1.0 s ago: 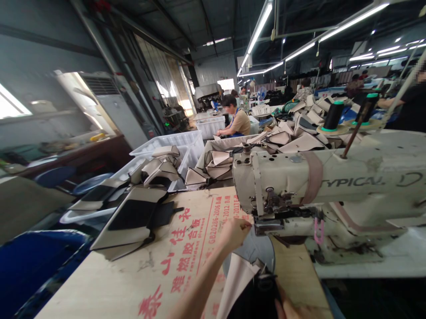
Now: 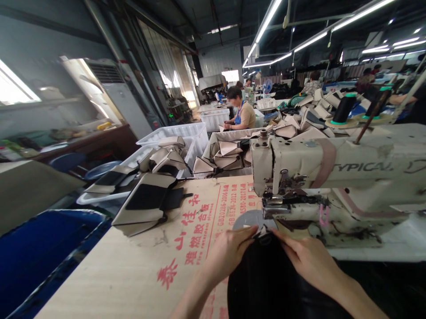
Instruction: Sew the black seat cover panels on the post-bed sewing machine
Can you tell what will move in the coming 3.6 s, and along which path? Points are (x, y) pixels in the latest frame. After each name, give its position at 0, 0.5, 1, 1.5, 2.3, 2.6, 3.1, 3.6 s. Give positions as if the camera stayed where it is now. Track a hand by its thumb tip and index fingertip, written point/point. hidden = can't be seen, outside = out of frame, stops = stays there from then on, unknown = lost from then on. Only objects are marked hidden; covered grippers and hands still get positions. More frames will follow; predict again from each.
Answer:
black and beige seat cover panel: (270, 279) (262, 277) (269, 276) (266, 274) (263, 272) (266, 275) (250, 245) (242, 249)
left hand: (252, 241)/(261, 229) (252, 250)/(262, 240) (258, 239)/(258, 241) (251, 243)/(265, 235) (252, 238)/(258, 231) (246, 221)/(250, 229) (256, 200)/(254, 204) unknown
right hand: (289, 246)/(273, 230) (276, 246)/(264, 244) (273, 246)/(272, 252) (273, 240)/(270, 240) (269, 233)/(264, 235) (269, 232)/(263, 233) (266, 214)/(259, 215) (263, 211)/(261, 211)

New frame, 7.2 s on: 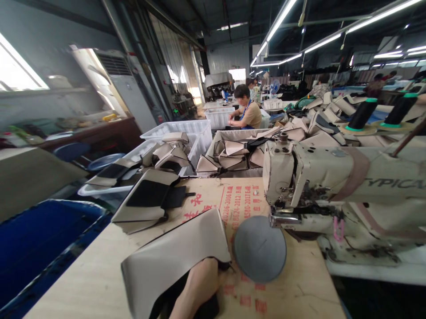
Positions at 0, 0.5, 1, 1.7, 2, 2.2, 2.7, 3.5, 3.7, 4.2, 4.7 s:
pink thread snips: (338, 229) (338, 229) (338, 229) (340, 227) (344, 270) (330, 282) (325, 270) (308, 236) (305, 237) (306, 236) (299, 223)
black sewing thread: hidden (274, 213) (280, 227) (292, 257) (284, 247) (291, 255) (282, 251) (273, 206) stops
left hand: (226, 271)/(221, 280) (273, 219)/(274, 221) unknown

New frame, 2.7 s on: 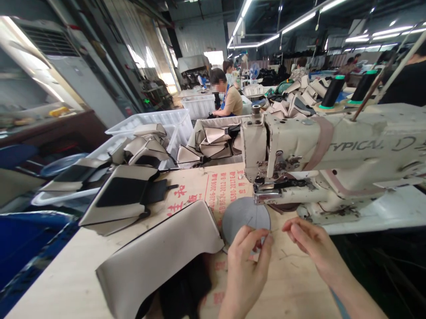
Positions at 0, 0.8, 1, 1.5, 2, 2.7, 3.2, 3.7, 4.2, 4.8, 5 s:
pink thread snips: (296, 232) (282, 208) (280, 209) (280, 208) (273, 198) (272, 207) (271, 197) (272, 193) (272, 193) (271, 193) (267, 195)
black sewing thread: (260, 223) (252, 186) (252, 185) (253, 183) (253, 184) (252, 193) (258, 194) (252, 189) stops
left hand: (267, 241)/(271, 239) (251, 193)/(252, 192) (251, 192)/(252, 192) (252, 192)/(252, 192) (253, 190)/(255, 193) (248, 205)/(252, 194) (253, 199)/(258, 200) (249, 193)/(254, 192) (250, 192)/(254, 193) stops
right hand: (287, 230)/(284, 235) (277, 203)/(278, 204) (277, 204)/(278, 210) (281, 203)/(282, 213) (269, 191)/(269, 190) (264, 205)/(264, 207) (265, 195)/(264, 196) (267, 190)/(269, 190) (266, 190)/(270, 192) (266, 190)/(269, 192) (261, 191)/(265, 191)

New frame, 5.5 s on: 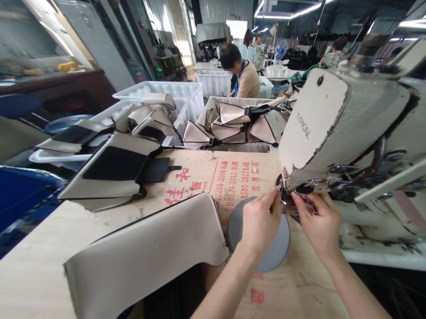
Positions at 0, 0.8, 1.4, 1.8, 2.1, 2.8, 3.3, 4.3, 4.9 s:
pink thread snips: (311, 208) (310, 207) (308, 206) (310, 207) (303, 219) (296, 214) (295, 213) (295, 213) (298, 217)
right hand: (296, 199)/(300, 198) (296, 197)/(298, 198) (294, 198)/(297, 199) (293, 200)/(300, 201) (303, 202)/(292, 215) (301, 197)/(292, 216) (301, 195)/(290, 214) stops

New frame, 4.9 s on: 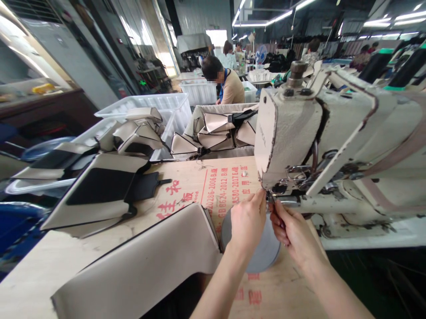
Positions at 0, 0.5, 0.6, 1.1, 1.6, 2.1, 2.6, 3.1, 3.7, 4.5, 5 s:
pink thread snips: (280, 217) (292, 212) (292, 212) (289, 206) (288, 205) (296, 204) (296, 205) (296, 205) (295, 205) (295, 206) (292, 207)
black sewing thread: (266, 191) (267, 201) (268, 202) (270, 204) (270, 204) (263, 191) (261, 191) (261, 191) (261, 191) (262, 192) (265, 192)
left hand: (262, 199)/(265, 204) (263, 206)/(267, 203) (264, 208)/(268, 205) (266, 212)/(269, 208) (266, 211)/(269, 208) (262, 200)/(266, 200) stops
right hand: (279, 200)/(274, 213) (275, 209)/(273, 208) (276, 208)/(274, 202) (275, 202)/(273, 208) (274, 202)/(273, 207) (284, 201)/(291, 209) (283, 201)/(289, 208) (283, 200)/(289, 207) (283, 201)/(288, 208) (282, 200)/(288, 207) (276, 202)/(284, 202)

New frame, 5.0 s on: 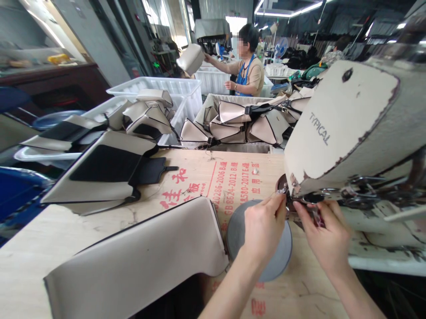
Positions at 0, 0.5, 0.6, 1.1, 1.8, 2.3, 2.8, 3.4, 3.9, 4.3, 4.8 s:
pink thread snips: (317, 216) (309, 209) (309, 209) (345, 256) (316, 214) (304, 210) (303, 212) (301, 236) (288, 220) (306, 277) (340, 247)
black sewing thread: (286, 195) (285, 195) (285, 195) (308, 234) (280, 208) (279, 216) (281, 204) (274, 238) (270, 243) (282, 209) (272, 205)
left hand: (283, 204)/(286, 212) (283, 204)/(284, 206) (283, 203)/(283, 205) (304, 242)/(310, 236) (281, 213)/(276, 210) (280, 223)/(279, 220) (278, 212)/(281, 206) (275, 251)/(276, 240) (272, 261)/(275, 256) (278, 214)/(281, 225) (269, 197)/(270, 207)
right hand: (299, 208)/(307, 209) (296, 202)/(300, 209) (295, 200)/(299, 208) (321, 252)/(312, 251) (309, 210)/(302, 207) (296, 205)/(296, 207) (293, 207)/(297, 202) (299, 242)/(299, 230) (290, 224)/(287, 221) (305, 282)/(298, 265) (331, 244)/(325, 214)

